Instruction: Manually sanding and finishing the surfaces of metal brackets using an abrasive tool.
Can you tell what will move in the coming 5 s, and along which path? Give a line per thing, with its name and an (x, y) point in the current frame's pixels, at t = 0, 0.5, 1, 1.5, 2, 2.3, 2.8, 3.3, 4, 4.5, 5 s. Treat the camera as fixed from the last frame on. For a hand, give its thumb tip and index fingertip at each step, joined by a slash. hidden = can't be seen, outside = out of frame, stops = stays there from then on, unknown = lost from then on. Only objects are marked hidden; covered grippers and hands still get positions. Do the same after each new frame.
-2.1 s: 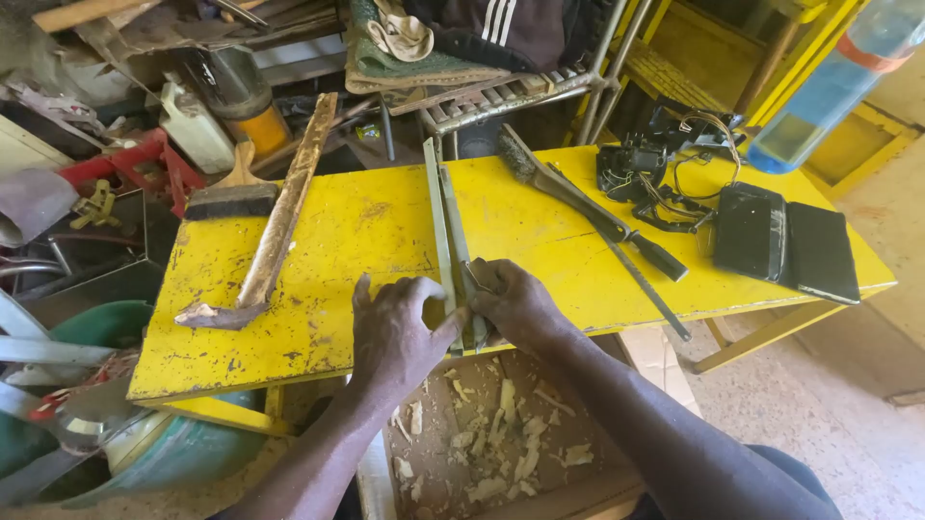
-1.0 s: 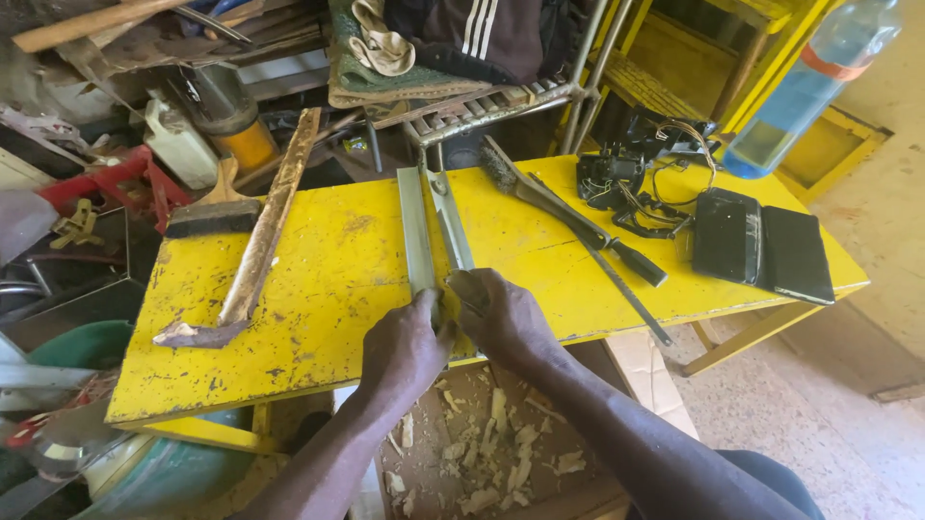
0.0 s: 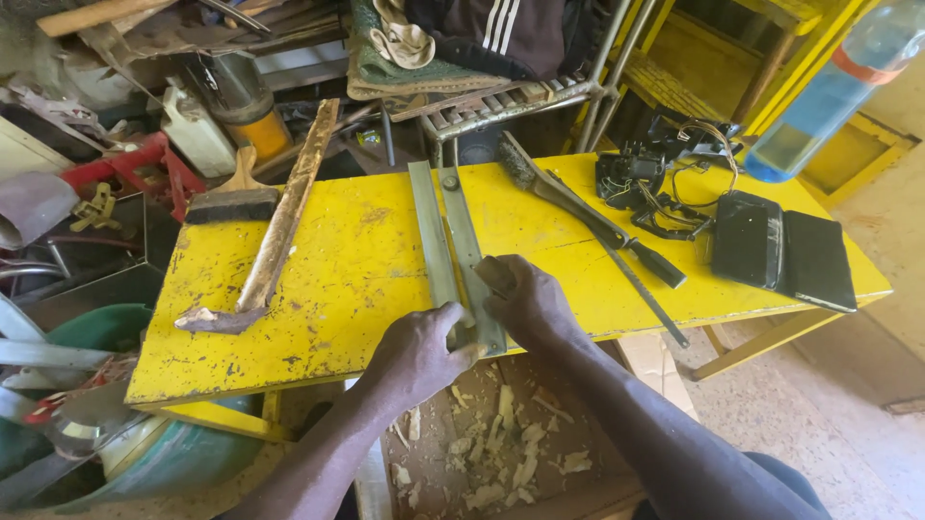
left hand: (482, 346)/(467, 329) (472, 351)/(464, 344) (473, 348)/(469, 348) (473, 354)/(468, 350) (474, 358)/(467, 348) (474, 359)/(467, 350) (473, 343)/(464, 336) (462, 360)/(463, 334) (457, 362)/(456, 352) (463, 356)/(459, 350) (465, 353)/(457, 355)
right hand: (494, 304)/(495, 267) (483, 305)/(486, 267) (486, 307)/(485, 271) (478, 302)/(477, 271) (476, 303)/(475, 271) (480, 303)/(480, 268) (478, 305)/(477, 272) (481, 306)/(481, 267) stops

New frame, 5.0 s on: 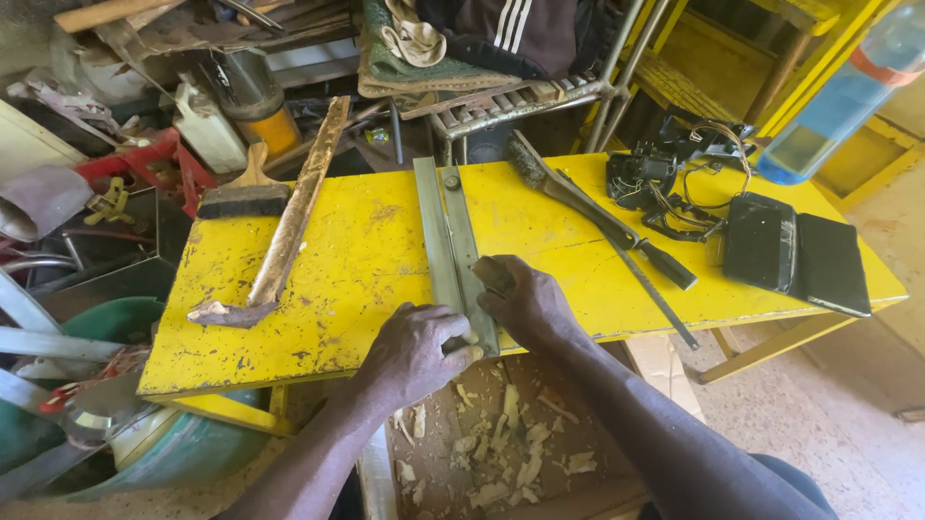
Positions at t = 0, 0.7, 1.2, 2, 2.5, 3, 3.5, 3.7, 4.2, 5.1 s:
left hand: (473, 348)/(465, 350) (470, 342)/(467, 343) (468, 347)/(462, 347) (480, 348)/(471, 328) (475, 351)/(473, 330) (483, 351)/(473, 348) (471, 357)/(469, 341) (481, 354)/(470, 338) (466, 330)/(467, 320) (463, 334)/(465, 324)

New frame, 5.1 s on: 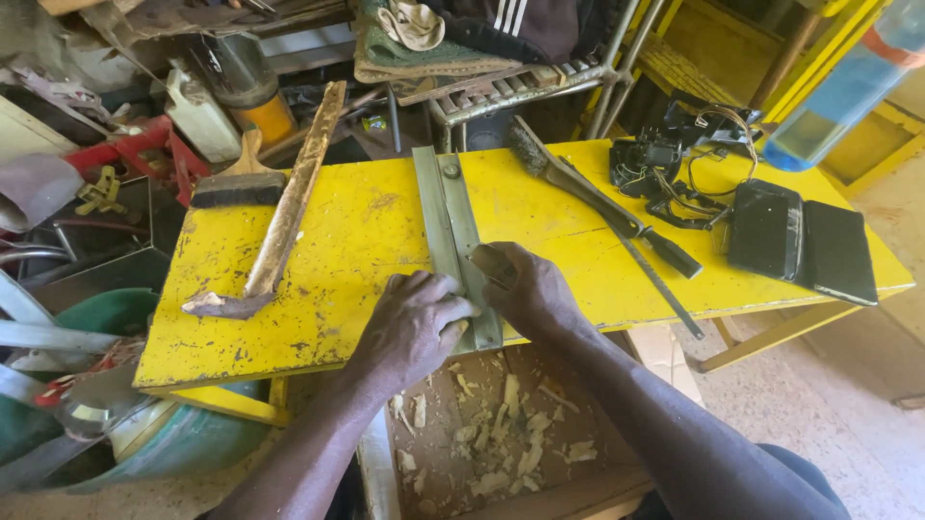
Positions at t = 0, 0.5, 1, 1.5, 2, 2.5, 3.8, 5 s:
folded piece of sandpaper: (491, 263) (492, 261) (494, 260) (490, 261) (489, 261) (491, 262) (488, 259) (510, 247)
left hand: (462, 324)/(464, 314) (459, 325)/(464, 322) (457, 330)/(471, 327) (462, 338)/(473, 329) (470, 347)/(474, 335) (473, 347)/(467, 325) (475, 350)/(474, 333) (475, 306)/(462, 295)
right hand: (487, 287)/(488, 249) (488, 287)/(491, 248) (489, 288)/(494, 249) (482, 285)/(489, 249) (480, 284)/(486, 250) (480, 284)/(486, 249) (477, 288)/(483, 250) (498, 275)/(512, 242)

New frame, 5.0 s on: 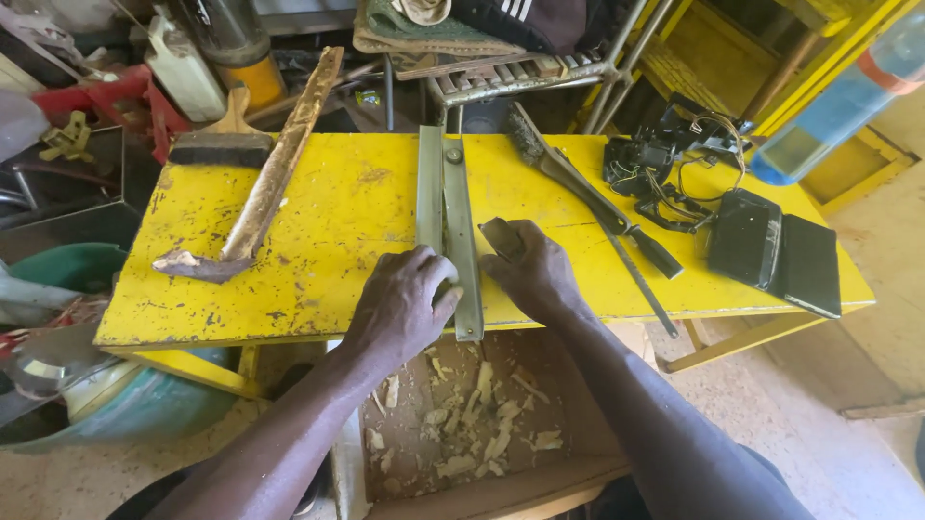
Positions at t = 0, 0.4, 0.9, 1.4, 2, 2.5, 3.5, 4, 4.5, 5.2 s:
short plain grey metal angle bracket: (429, 227) (429, 228) (427, 231) (406, 188) (429, 159) (457, 195) (409, 254) (427, 247) (441, 243) (431, 253)
short grey metal angle bracket with round stud: (461, 237) (460, 238) (454, 238) (503, 212) (501, 232) stops
folded piece of sandpaper: (500, 237) (489, 245) (470, 249) (536, 215) (526, 238) (579, 198) (450, 269) (464, 261) (476, 255) (453, 267)
left hand: (461, 292)/(448, 281) (460, 289)/(445, 270) (424, 254)/(409, 237) (387, 213)/(409, 214) (377, 233)/(432, 201) (400, 248)/(447, 247) (394, 286)/(403, 282) outside outside outside
right hand: (486, 263)/(503, 232) (479, 270)/(490, 239) (462, 277)/(471, 241) (518, 240)/(531, 203) (522, 260)/(523, 223) (560, 204)/(565, 201) (424, 289)/(440, 257) unknown

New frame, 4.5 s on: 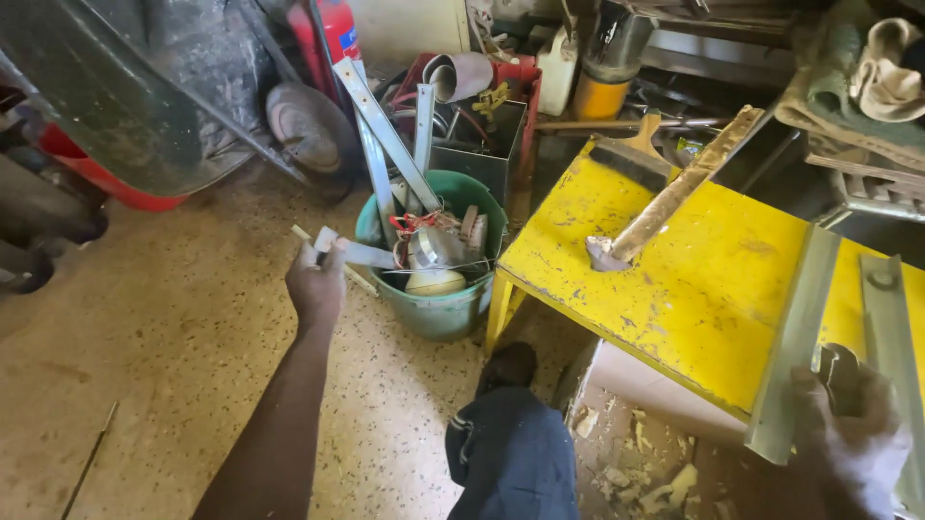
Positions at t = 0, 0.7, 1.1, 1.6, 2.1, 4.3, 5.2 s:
short plain grey metal angle bracket: (796, 339) (795, 348) (808, 357) (805, 351) (559, 240) stops
short grey metal angle bracket with round stud: (892, 354) (892, 354) (892, 354) (892, 354) (895, 373) (589, 251) (589, 251)
long grey metal angle bracket: (364, 254) (329, 250) (368, 321) (399, 321) (404, 315) (298, 179) (770, 461)
rusty metal bracket with bent end: (676, 191) (676, 191) (676, 191) (676, 191) (676, 191) (676, 191) (708, 196)
folded piece of sandpaper: (840, 376) (814, 374) (831, 376) hidden hidden (625, 245) (857, 478)
left hand: (345, 245)/(337, 253) (281, 231)/(277, 226) (331, 391)/(340, 378) (379, 386)/(390, 377) (389, 394)/(415, 373) outside (727, 283)/(753, 265)
right hand: (864, 385)/(896, 376) (764, 374)/(826, 373) (776, 380)/(835, 380) (790, 378)/(796, 366) (885, 397)/(877, 411) (604, 290)/(610, 237) (809, 506)/(818, 474)

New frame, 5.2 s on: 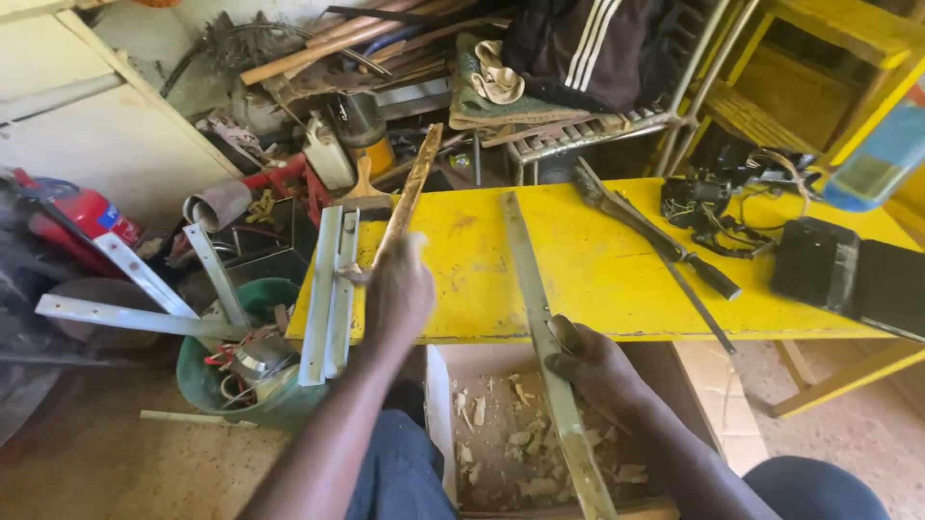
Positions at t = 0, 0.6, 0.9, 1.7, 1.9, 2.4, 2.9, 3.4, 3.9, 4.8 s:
long grey metal angle bracket: (552, 354) (544, 338) (545, 352) (553, 358) (553, 350) (553, 349) (544, 329) (537, 305) (548, 341) (522, 320)
rusty metal bracket with bent end: (406, 207) (407, 218) (434, 237) (517, 183) (534, 213) (458, 213) (217, 305) (234, 335) (239, 329) (239, 329)
folded piece of sandpaper: (564, 334) (559, 330) (557, 328) (564, 323) (564, 320) (564, 323) (568, 329) (570, 327) (566, 322) (611, 318)
left hand: (414, 262)/(420, 242) (419, 236)/(409, 253) (400, 321)/(440, 306) (444, 328)/(421, 288) (426, 344)/(406, 302) (379, 372)/(351, 339) (209, 444)/(174, 427) (212, 407)/(199, 404) (212, 373)/(212, 355) (507, 341)/(533, 364)
right hand: (546, 370)/(550, 346) (542, 359)/(548, 332) (545, 355)/(549, 339) (550, 353)/(557, 325) (550, 348)/(558, 321) (545, 353)/(555, 323) (550, 356)/(558, 350) (549, 349)/(553, 336) (550, 346)/(557, 329) (573, 340)/(588, 330)

